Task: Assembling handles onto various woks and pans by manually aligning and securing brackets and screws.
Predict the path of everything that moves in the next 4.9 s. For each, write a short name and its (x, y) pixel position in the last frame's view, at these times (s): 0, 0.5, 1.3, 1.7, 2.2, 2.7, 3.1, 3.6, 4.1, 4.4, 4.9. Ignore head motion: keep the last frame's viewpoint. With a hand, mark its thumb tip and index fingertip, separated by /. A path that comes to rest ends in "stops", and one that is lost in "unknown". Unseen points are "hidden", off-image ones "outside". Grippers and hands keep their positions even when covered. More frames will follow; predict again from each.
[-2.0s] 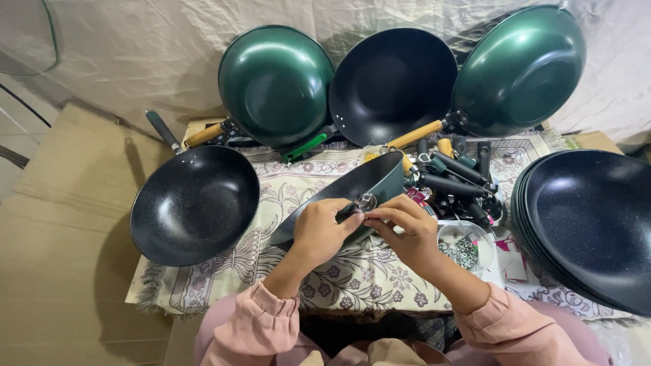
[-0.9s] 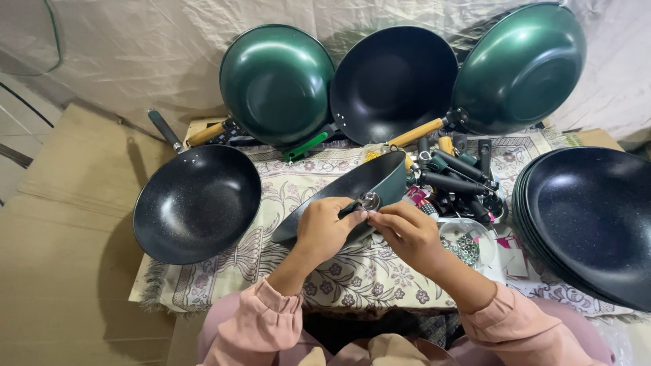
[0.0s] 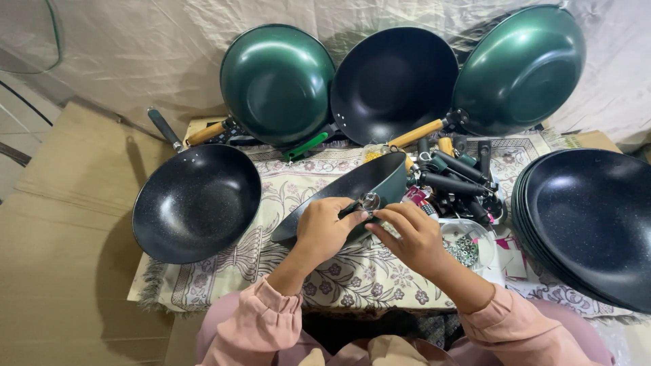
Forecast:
left hand: (362, 211)/(361, 217) (361, 212)/(360, 218) (363, 213)/(363, 218) (365, 213)/(363, 217) (364, 215)/(363, 219) (365, 216)/(363, 221) (364, 221)/(365, 217) (364, 220)/(366, 208) (364, 227)/(367, 198) (362, 224)/(366, 196) (367, 228)/(368, 197)

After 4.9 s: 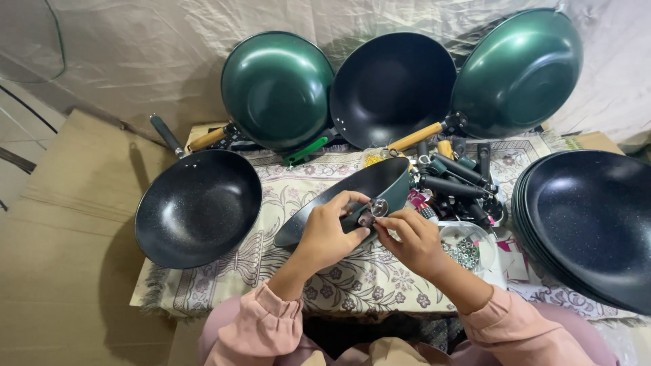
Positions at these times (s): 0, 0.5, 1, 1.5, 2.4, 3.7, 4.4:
left hand: (366, 231)/(367, 200) (365, 225)/(366, 198) (366, 230)/(367, 204) (364, 230)/(366, 202) (366, 229)/(367, 202) (359, 226)/(359, 187) (364, 228)/(367, 193)

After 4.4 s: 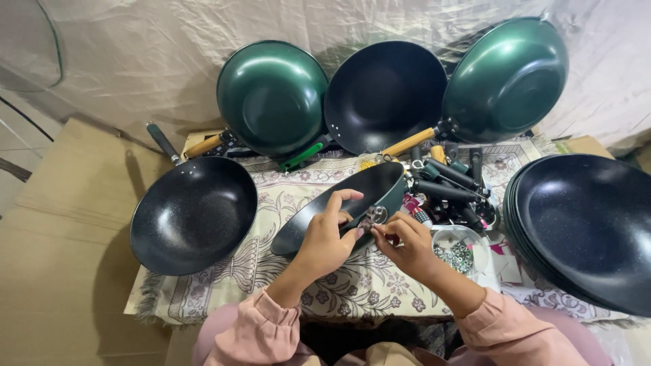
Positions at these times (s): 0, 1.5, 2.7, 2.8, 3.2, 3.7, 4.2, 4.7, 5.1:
green wok with black speckled interior, no handle: (341, 208) (337, 221) (327, 220) stops
silver metal handle bracket: (374, 217) (405, 240) (397, 239) (396, 239) (396, 237) stops
left hand: (358, 232)/(360, 197) (383, 257)/(389, 235) (389, 255)/(384, 229) (389, 253)/(386, 229) (389, 253)/(386, 230) (395, 256)/(381, 209) (441, 250)/(444, 240) (448, 247)/(448, 249) (448, 248)/(446, 250)
right hand: (373, 229)/(379, 228) (396, 210)/(403, 218) (390, 226)/(394, 210) (390, 227)/(394, 210) (390, 226)/(394, 209) (394, 229)/(394, 210) (438, 226)/(438, 220) (459, 244)/(458, 248) (460, 245)/(463, 250)

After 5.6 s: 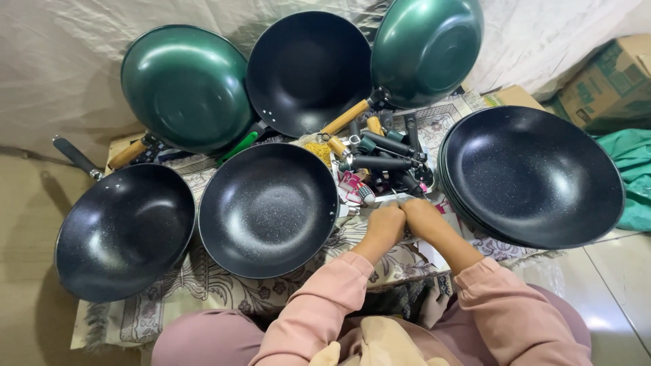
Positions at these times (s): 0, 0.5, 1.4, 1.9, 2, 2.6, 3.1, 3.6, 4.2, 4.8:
left hand: (398, 219)/(397, 214) (370, 220)/(368, 207) (319, 219)/(318, 214) (323, 221)/(324, 216) stops
right hand: (406, 213)/(407, 216) (372, 205)/(371, 206) (332, 207)/(331, 203) (333, 211)/(337, 191) stops

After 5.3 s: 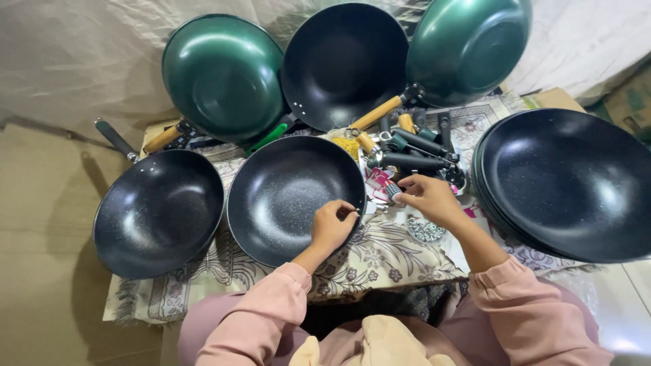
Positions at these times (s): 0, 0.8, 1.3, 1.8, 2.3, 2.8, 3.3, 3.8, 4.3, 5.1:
silver metal handle bracket: (372, 208) (372, 208) (372, 208) (372, 208) (372, 208) (372, 208) (372, 208) (372, 208) (366, 205) (359, 181)
left hand: (353, 215)/(353, 212) (423, 224)/(423, 226) (421, 221)/(420, 224) (420, 226)/(420, 224) (366, 219)/(364, 210) (345, 210)/(344, 207) (340, 206)/(339, 203) (359, 233)/(351, 221) (348, 220)/(348, 209) (339, 210)/(339, 197)
right hand: (397, 199)/(399, 186) (432, 214)/(433, 218) (431, 213)/(434, 218) (427, 210)/(429, 211) (369, 212)/(371, 211) (351, 208)/(350, 208) (346, 206)/(345, 207) (365, 234)/(367, 230) (358, 225)/(359, 219) (346, 200)/(348, 194)

